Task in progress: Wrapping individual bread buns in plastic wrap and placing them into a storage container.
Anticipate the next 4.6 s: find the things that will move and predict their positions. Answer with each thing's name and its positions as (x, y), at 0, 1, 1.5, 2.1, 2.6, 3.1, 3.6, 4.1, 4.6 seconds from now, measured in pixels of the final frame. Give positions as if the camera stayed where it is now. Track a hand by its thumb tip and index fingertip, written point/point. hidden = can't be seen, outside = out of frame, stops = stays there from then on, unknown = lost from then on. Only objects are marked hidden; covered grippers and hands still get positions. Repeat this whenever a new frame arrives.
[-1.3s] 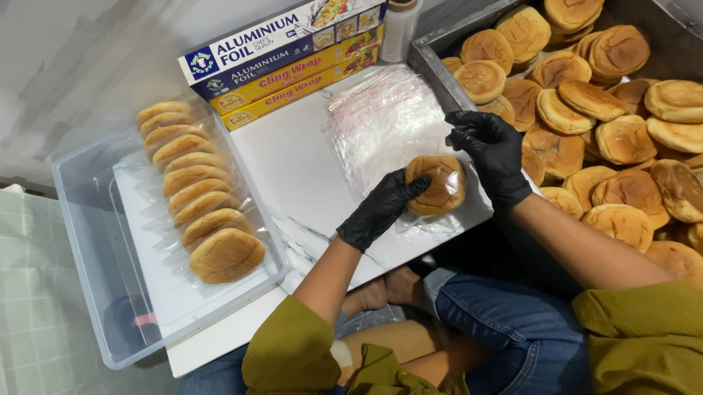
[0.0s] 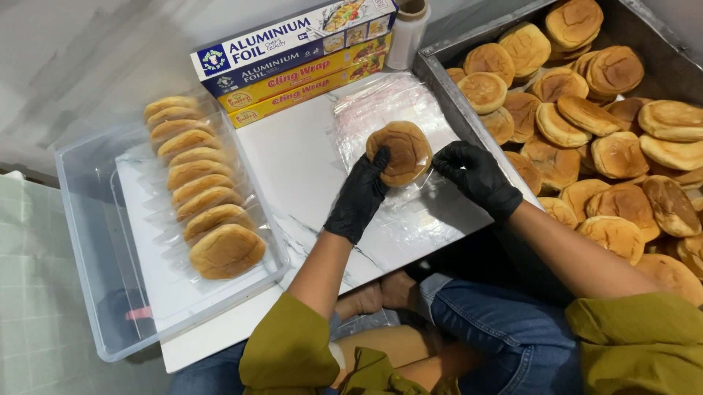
bread bun in clear plastic wrapper: (399, 154) (381, 140) (389, 142) (399, 148) (419, 160) (422, 160) (420, 162) (415, 169) (416, 166)
left hand: (388, 144)/(393, 133) (366, 143)/(369, 127) (373, 145)/(376, 129) (386, 143)/(388, 131) (410, 152)/(406, 139) (368, 135)/(383, 126) (376, 144)/(375, 140) (422, 190)/(396, 124) (414, 175)/(401, 139)
right hand: (432, 166)/(434, 159) (412, 184)/(407, 180) (414, 173)/(413, 171) (471, 130)/(461, 134) (416, 168)/(430, 140) (420, 165)/(432, 141) (425, 170)/(437, 144) (426, 176)/(420, 150) (426, 184)/(421, 145)

